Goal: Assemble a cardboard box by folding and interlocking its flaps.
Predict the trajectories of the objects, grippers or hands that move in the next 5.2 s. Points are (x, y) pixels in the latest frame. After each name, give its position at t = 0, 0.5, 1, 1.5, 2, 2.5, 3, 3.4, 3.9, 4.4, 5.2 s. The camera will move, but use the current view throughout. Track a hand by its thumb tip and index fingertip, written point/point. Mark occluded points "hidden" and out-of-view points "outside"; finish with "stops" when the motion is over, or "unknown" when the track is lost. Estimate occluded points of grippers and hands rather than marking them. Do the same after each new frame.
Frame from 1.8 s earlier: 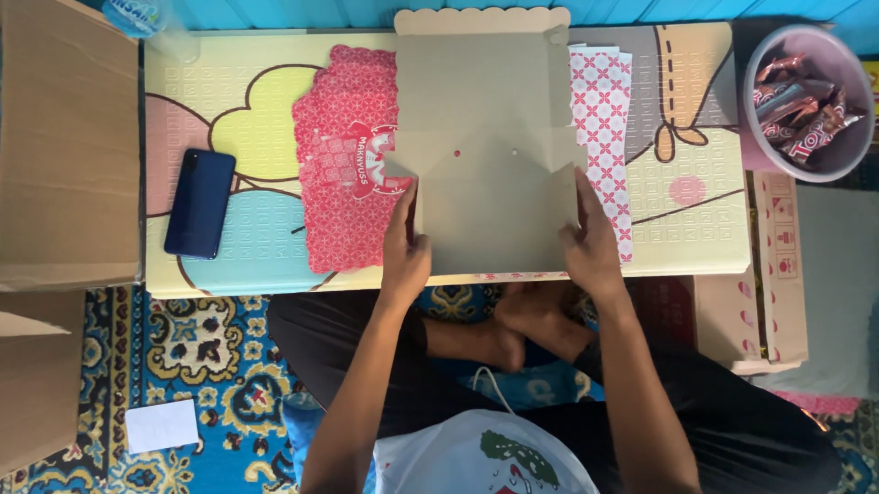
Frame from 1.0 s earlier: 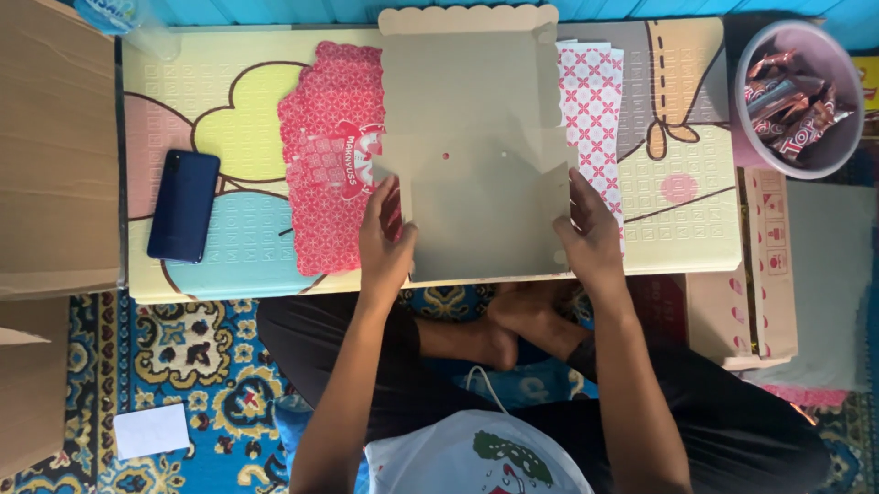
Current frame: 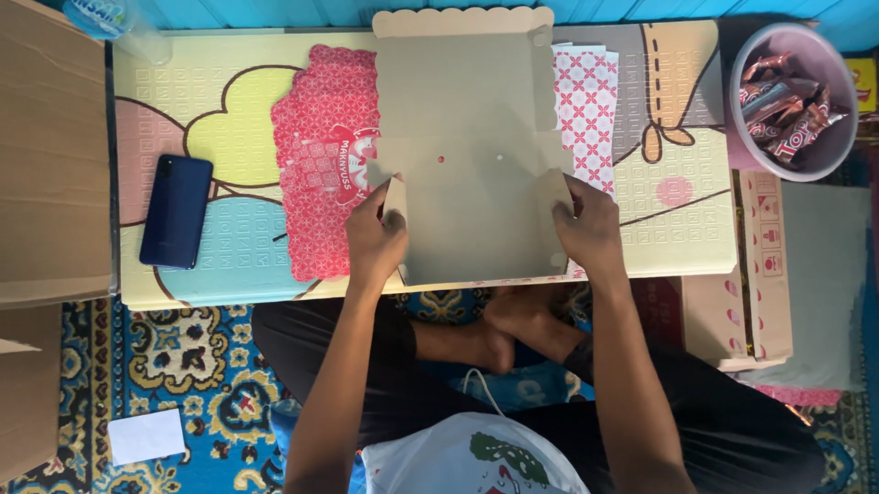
left hand: (396, 214)/(397, 175) (419, 227)/(391, 178) (478, 318)/(380, 229) (473, 291)/(399, 230) (429, 262)/(374, 213) (397, 253)/(387, 191) (404, 246)/(388, 191) (409, 194)/(349, 163) (408, 191)/(359, 159) (399, 199)/(378, 158) (394, 194)/(382, 153)
right hand: (556, 210)/(556, 177) (542, 207)/(562, 172) (512, 312)/(592, 220) (503, 290)/(567, 220) (564, 255)/(596, 202) (561, 245)/(571, 180) (553, 236)/(563, 179) (554, 190)/(599, 153) (550, 186)/(592, 148) (560, 196)/(586, 149) (560, 197)/(567, 149)

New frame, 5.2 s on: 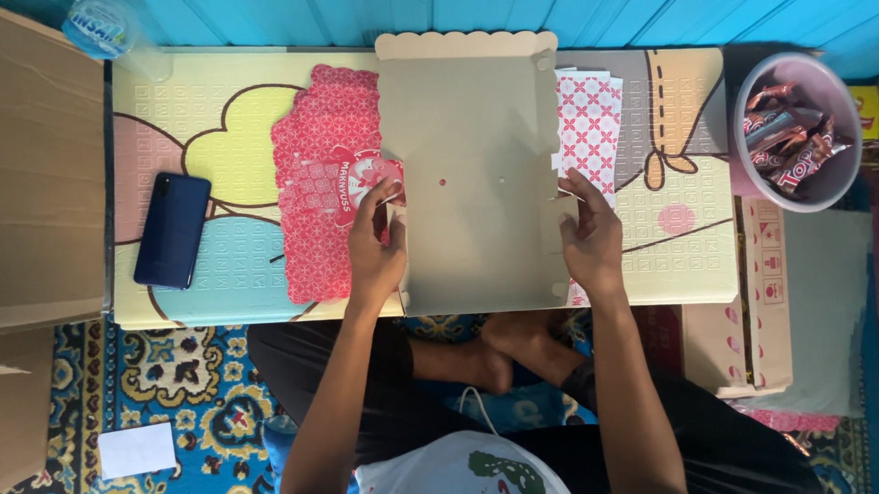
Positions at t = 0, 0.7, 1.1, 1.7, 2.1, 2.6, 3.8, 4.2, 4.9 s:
brown cardboard box with scalloped lid: (474, 177) (475, 188) (474, 189) (476, 189) (477, 186) (478, 183) (481, 183) (485, 184) (487, 190)
left hand: (398, 216)/(388, 177) (409, 214)/(400, 179) (410, 215)/(400, 180) (408, 212)/(401, 190) (403, 209)/(396, 198) (401, 211)/(395, 208) (396, 212)/(393, 190) (396, 211)/(407, 195) (407, 211)/(416, 197)
right hand: (565, 222)/(573, 174) (567, 226)/(567, 178) (564, 226)/(563, 175) (565, 217)/(556, 182) (568, 210)/(559, 191) (568, 209)/(562, 196) (566, 207)/(570, 195) (571, 204)/(559, 189) (563, 202)/(548, 197)

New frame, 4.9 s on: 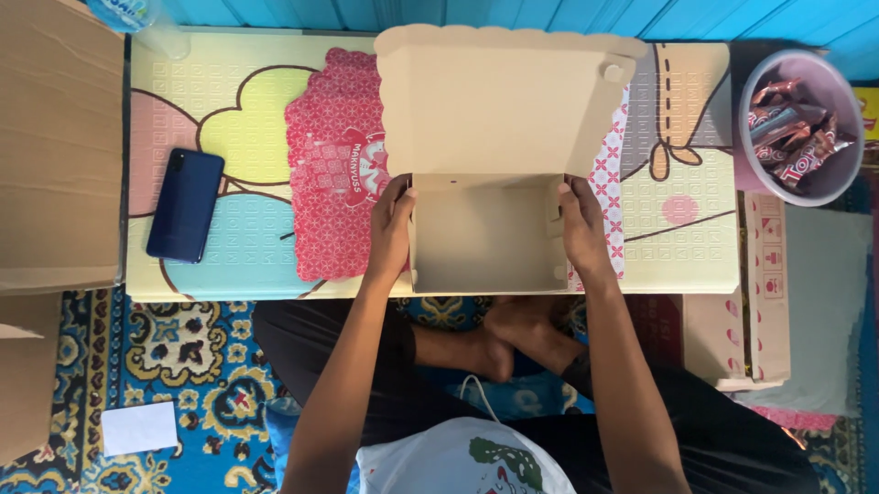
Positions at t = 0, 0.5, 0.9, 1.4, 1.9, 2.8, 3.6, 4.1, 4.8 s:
brown cardboard box with scalloped lid: (494, 167) (495, 171) (495, 168) (481, 171) (482, 177) (501, 181) stops
left hand: (416, 185)/(424, 172) (410, 189)/(420, 187) (411, 184)/(418, 189) (402, 204)/(406, 201) (409, 207)/(416, 201) (442, 216)/(447, 213) (441, 247)/(439, 248) (435, 248)/(436, 248) (429, 249)/(434, 247)
right hand: (569, 183)/(554, 179) (570, 187)/(557, 179) (566, 181)/(562, 173) (561, 172)/(571, 146) (472, 235)/(469, 237) (437, 228)/(450, 230) (445, 234)/(445, 237) stops

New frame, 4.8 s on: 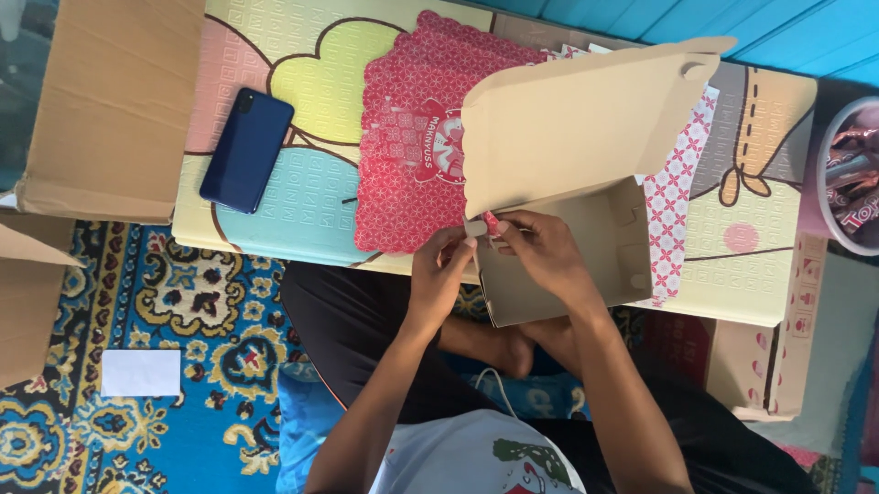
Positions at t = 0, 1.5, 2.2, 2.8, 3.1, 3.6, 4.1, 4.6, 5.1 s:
left hand: (472, 235)/(475, 234) (482, 234)/(482, 239) (485, 235)/(483, 241) (480, 235)/(477, 230) (480, 238)/(479, 234) (481, 237)/(484, 234) (487, 244)/(486, 227) (461, 257)/(449, 209) (485, 270)/(474, 216)
right hand: (496, 221)/(487, 224) (498, 232)/(491, 225) (496, 236)/(494, 222) (492, 222)/(485, 218) (489, 226)/(485, 223) (479, 230)/(483, 222) (492, 230)/(485, 220) (528, 215)/(498, 202) (512, 234)/(474, 208)

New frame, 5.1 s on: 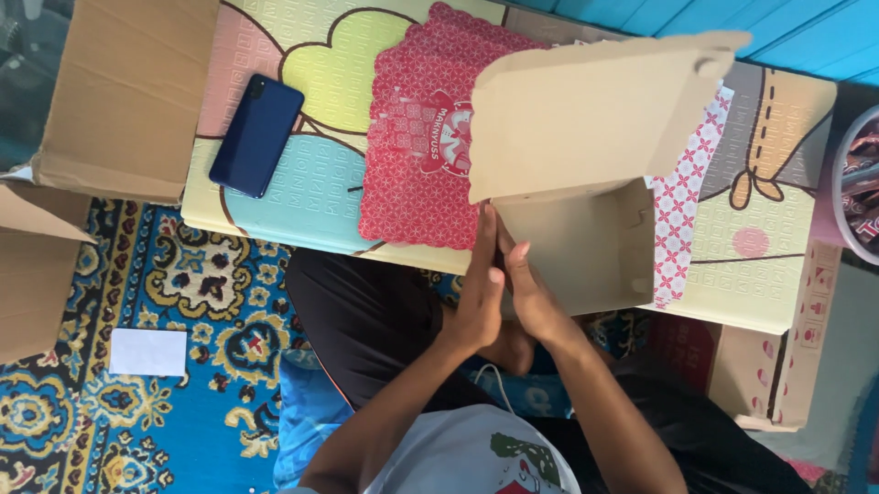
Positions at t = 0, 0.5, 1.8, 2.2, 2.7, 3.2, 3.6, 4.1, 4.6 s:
brown cardboard box with scalloped lid: (577, 178) (565, 168) (569, 182) (573, 179) (577, 181) (574, 184) (586, 184) (569, 181) (561, 143)
left hand: (498, 265)/(488, 210) (489, 224)/(469, 249) (488, 300)/(480, 282) (489, 275)/(472, 250) (487, 226)/(477, 230) (481, 228)/(479, 231) (478, 227)/(484, 224) (473, 194)/(469, 204) (462, 164)/(453, 172)
right hand: (526, 229)/(488, 202) (581, 312)/(574, 273) (542, 324)/(542, 316) (540, 326)/(542, 315) (537, 327)/(540, 313) (535, 326)/(540, 309) (552, 350)/(551, 324) (619, 388)/(612, 340) (645, 287)/(651, 240)

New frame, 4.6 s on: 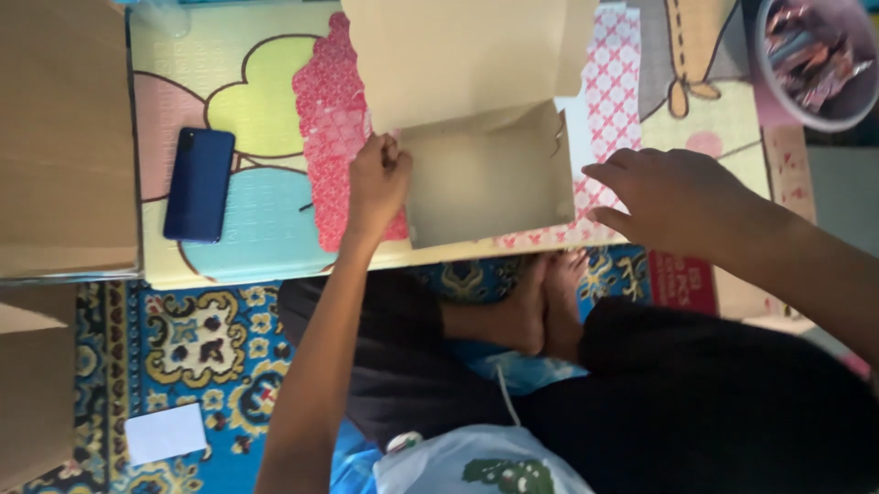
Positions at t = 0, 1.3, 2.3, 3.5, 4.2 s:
brown cardboard box with scalloped lid: (481, 110) (480, 81) (462, 102) stops
left hand: (398, 157)/(392, 166) (563, 83)/(546, 103) (547, 101)/(536, 111) (538, 99)/(531, 114) (534, 100)/(533, 113)
right hand: (594, 214)/(589, 171) (573, 129)/(569, 115) (550, 109)/(548, 126) (549, 110)/(542, 135) (548, 124)/(541, 141)

